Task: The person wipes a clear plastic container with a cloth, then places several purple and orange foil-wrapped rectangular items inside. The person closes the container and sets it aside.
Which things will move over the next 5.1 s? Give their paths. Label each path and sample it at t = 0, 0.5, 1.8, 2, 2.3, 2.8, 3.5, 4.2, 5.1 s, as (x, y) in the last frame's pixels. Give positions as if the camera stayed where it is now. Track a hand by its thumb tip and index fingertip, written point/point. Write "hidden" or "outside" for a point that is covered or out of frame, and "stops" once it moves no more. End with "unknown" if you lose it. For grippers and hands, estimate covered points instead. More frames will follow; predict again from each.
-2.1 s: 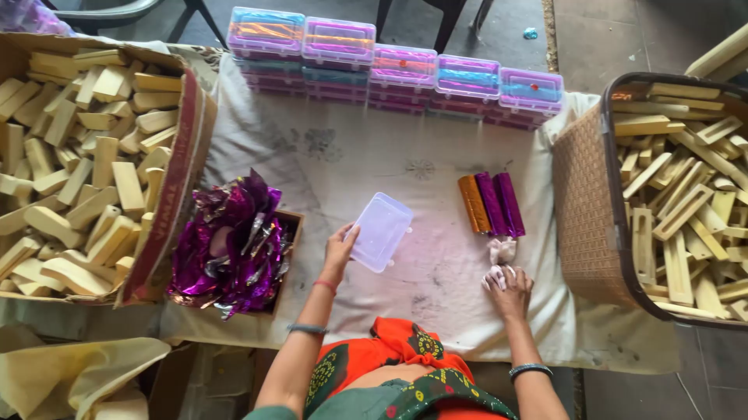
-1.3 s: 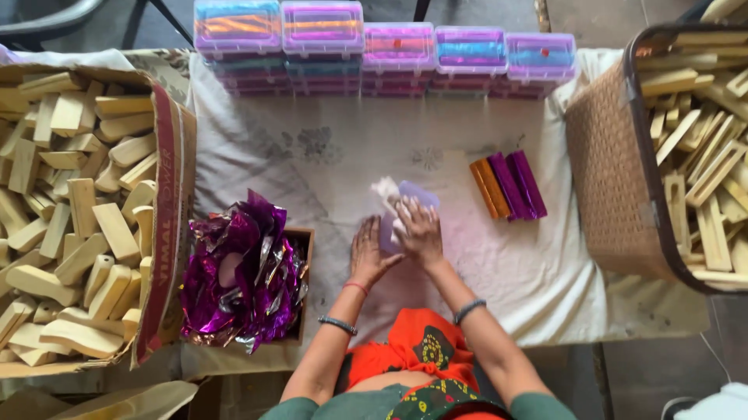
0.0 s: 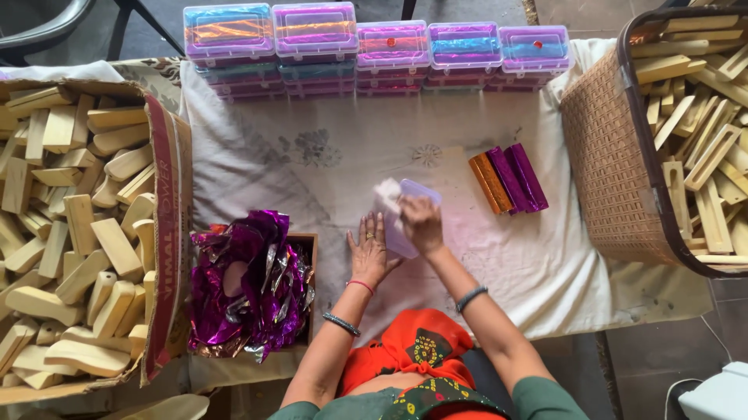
clear plastic hinged container: (408, 218) (412, 210) (400, 236) (405, 225) (406, 222) (427, 221) (430, 228) (429, 232) (396, 232)
pale pink wiping cloth: (390, 195) (405, 219) (415, 209) (394, 229) (423, 184) (457, 245) (488, 258) (488, 258) (477, 260)
left hand: (405, 261)/(378, 214) (416, 254)/(393, 211) (369, 236)/(392, 236) (366, 234)/(392, 237) (392, 240)/(390, 236) (414, 247)/(397, 230) (410, 239)/(407, 230) (365, 224)/(355, 214) (372, 202)/(376, 205)
right hand: (402, 212)/(398, 201) (406, 239)/(410, 228) (411, 233)/(414, 218) (393, 256)/(392, 240) (421, 205)/(425, 191) (454, 259)/(456, 250) (429, 231)/(447, 215) (465, 258)/(463, 248) (466, 257)/(476, 229)

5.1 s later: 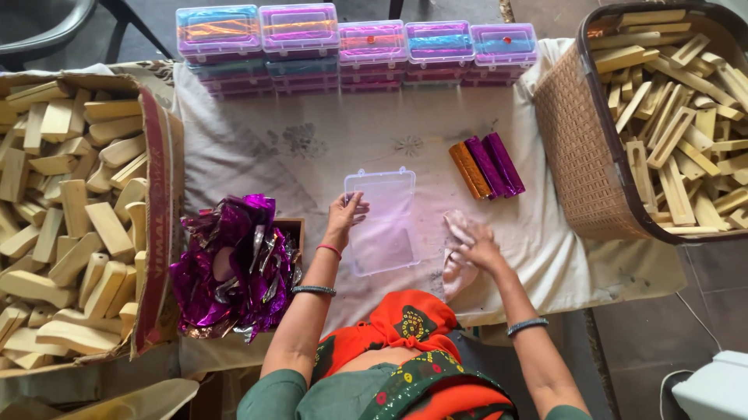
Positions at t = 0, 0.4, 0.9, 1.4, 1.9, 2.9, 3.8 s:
clear plastic hinged container: (382, 222) (389, 210) (393, 210) (390, 215) (388, 212) (397, 219) (401, 216)
pale pink wiping cloth: (459, 250) (458, 258) (413, 167) (367, 176) (385, 167) (364, 179) (374, 197)
left hand: (359, 193)/(363, 196) (361, 198)/(337, 182) (382, 241)/(357, 209) (379, 246)/(358, 211) (377, 244)/(360, 209) (377, 246)/(363, 209) (382, 240)/(366, 209)
right hand: (449, 247)/(459, 221) (453, 271)/(459, 256) (412, 184)/(416, 170) (378, 198)/(369, 185) (380, 187)/(379, 173) (372, 196)/(364, 183) (385, 209)/(381, 201)

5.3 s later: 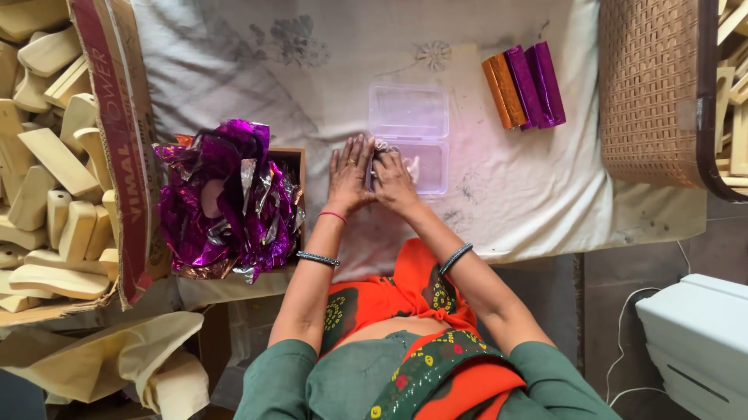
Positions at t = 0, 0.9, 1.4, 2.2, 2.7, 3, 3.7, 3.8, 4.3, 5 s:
clear plastic hinged container: (409, 141) (411, 148) (410, 148) (411, 147) (411, 145) (438, 133) (423, 142) (429, 146) (390, 139) (386, 148)
pale pink wiping cloth: (393, 161) (389, 183) (425, 166) (399, 176) (396, 186) (424, 171) (404, 193) (405, 189) (409, 169) (401, 176)
left hand: (387, 195)/(370, 138) (389, 203)/(374, 144) (393, 206)/(374, 145) (381, 204)/(374, 144) (395, 149)/(385, 146) (426, 152)/(411, 149) (407, 164)/(396, 163) (403, 165)/(392, 163) (367, 146)/(378, 154) (361, 155)/(373, 151)
right hand: (382, 177)/(380, 159) (383, 191)/(379, 180) (412, 175)/(426, 165) (392, 203)/(384, 192) (399, 213)/(381, 197) (427, 178)/(421, 161) (402, 200)/(401, 199) (391, 203)/(389, 200) (426, 161)/(422, 152) (386, 192)/(379, 179)

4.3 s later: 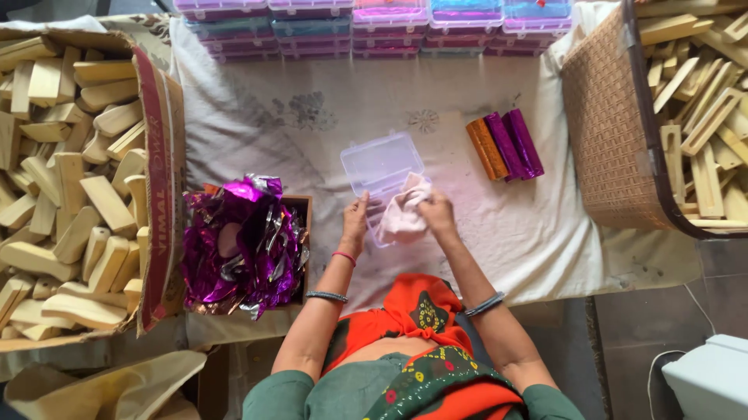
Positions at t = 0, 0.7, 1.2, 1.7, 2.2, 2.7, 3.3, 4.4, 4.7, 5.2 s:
clear plastic hinged container: (387, 187) (384, 195) (417, 188) (416, 187) (414, 185) (448, 203) (366, 183) (388, 196) (386, 200) (379, 191)
pale pink wiping cloth: (404, 211) (397, 218) (405, 226) (393, 244) (385, 246) (393, 235) (406, 219) (447, 196) (439, 205) (432, 196)
left hand: (366, 193)/(376, 200) (362, 201)/(372, 199) (389, 214)/(395, 191) (395, 206)/(392, 196) (389, 198)/(388, 187) (409, 219)/(424, 203) (344, 198)/(349, 191) (361, 197)/(370, 195) (360, 197)/(365, 198) (358, 198)/(361, 199)
right hand: (419, 204)/(415, 196) (385, 232)/(378, 221) (413, 206)/(413, 197) (386, 235)/(383, 234) (382, 245)/(382, 238) (411, 218)/(407, 205) (400, 231)/(402, 216) (458, 179)/(442, 171) (444, 185)/(430, 170) (441, 203)/(438, 184)

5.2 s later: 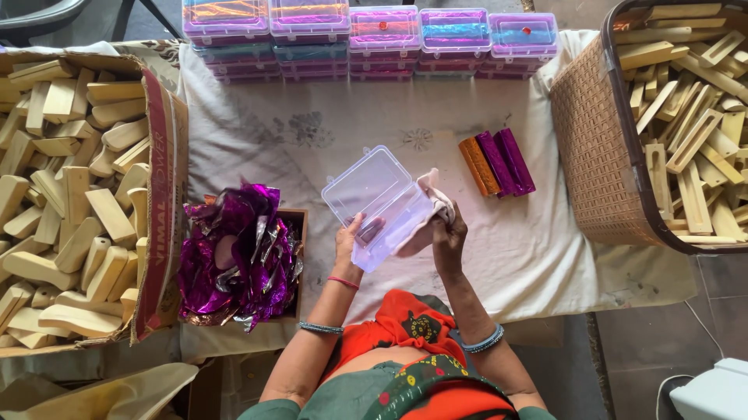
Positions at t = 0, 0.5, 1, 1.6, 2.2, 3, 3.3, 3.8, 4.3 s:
clear plastic hinged container: (380, 208) (375, 202) (386, 198) (397, 209) (402, 221) stops
pale pink wiping cloth: (429, 211) (390, 223) (392, 242) (439, 167) (440, 248) (402, 203) (370, 220) (401, 214) (436, 200)
left hand: (359, 214)/(362, 215) (364, 224)/(364, 217) (372, 224)/(381, 221) (390, 235)/(398, 226) (370, 208)/(383, 194) (387, 258)/(362, 217) (378, 255)/(363, 224) (387, 254)/(363, 216) (388, 252)/(361, 213)
right hand: (437, 218)/(434, 200) (390, 241)/(388, 224) (388, 261)/(385, 253) (426, 189)/(435, 174) (451, 222)/(444, 223) (390, 226)/(401, 203) (370, 245)/(369, 223) (397, 232)/(394, 209) (428, 211)/(438, 203)

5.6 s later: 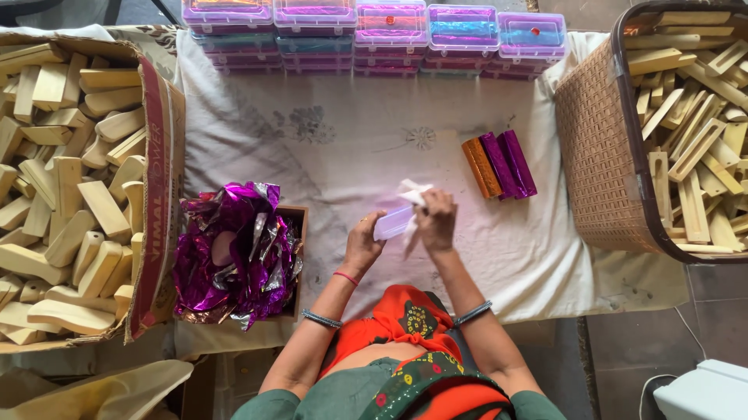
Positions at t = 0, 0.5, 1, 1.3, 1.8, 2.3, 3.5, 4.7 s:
clear plastic hinged container: (399, 223) (406, 217) (416, 223) (414, 231) (404, 222) (390, 208) (420, 209) (409, 213)
pale pink wiping cloth: (414, 205) (427, 208) (442, 207) (441, 215) (453, 220) (421, 228) (453, 223) (446, 199)
left hand: (385, 235)/(384, 212) (406, 241)/(403, 202) (403, 244)/(399, 217) (400, 253)/(395, 226) (395, 238)/(391, 216) (370, 210)/(380, 200) (391, 212)/(379, 198) (387, 220)/(381, 220)
right hand: (411, 202)/(417, 197) (436, 203)/(439, 192) (456, 217)/(449, 206) (459, 210)/(450, 206) (472, 203)/(463, 203) (426, 226)/(422, 218) (455, 219)/(457, 209) (439, 212)/(450, 189)

